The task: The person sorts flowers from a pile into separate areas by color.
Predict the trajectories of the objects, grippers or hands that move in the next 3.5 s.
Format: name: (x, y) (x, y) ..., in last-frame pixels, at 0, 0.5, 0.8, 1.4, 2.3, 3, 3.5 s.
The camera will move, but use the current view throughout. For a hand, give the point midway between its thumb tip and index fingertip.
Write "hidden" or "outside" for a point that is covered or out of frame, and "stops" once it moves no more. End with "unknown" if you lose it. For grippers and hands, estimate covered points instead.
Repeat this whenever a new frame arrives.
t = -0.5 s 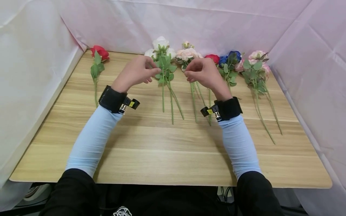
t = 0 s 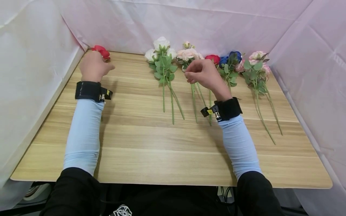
red rose with green stem: (97, 66) (100, 67) (100, 67) (116, 50) (174, 63) (177, 66) (197, 63)
left hand: (107, 66) (95, 77) (94, 76) (115, 58) (170, 72) (173, 74) (174, 73)
right hand: (185, 73) (185, 74) (185, 74) (186, 72) (171, 72) (172, 72) (194, 67)

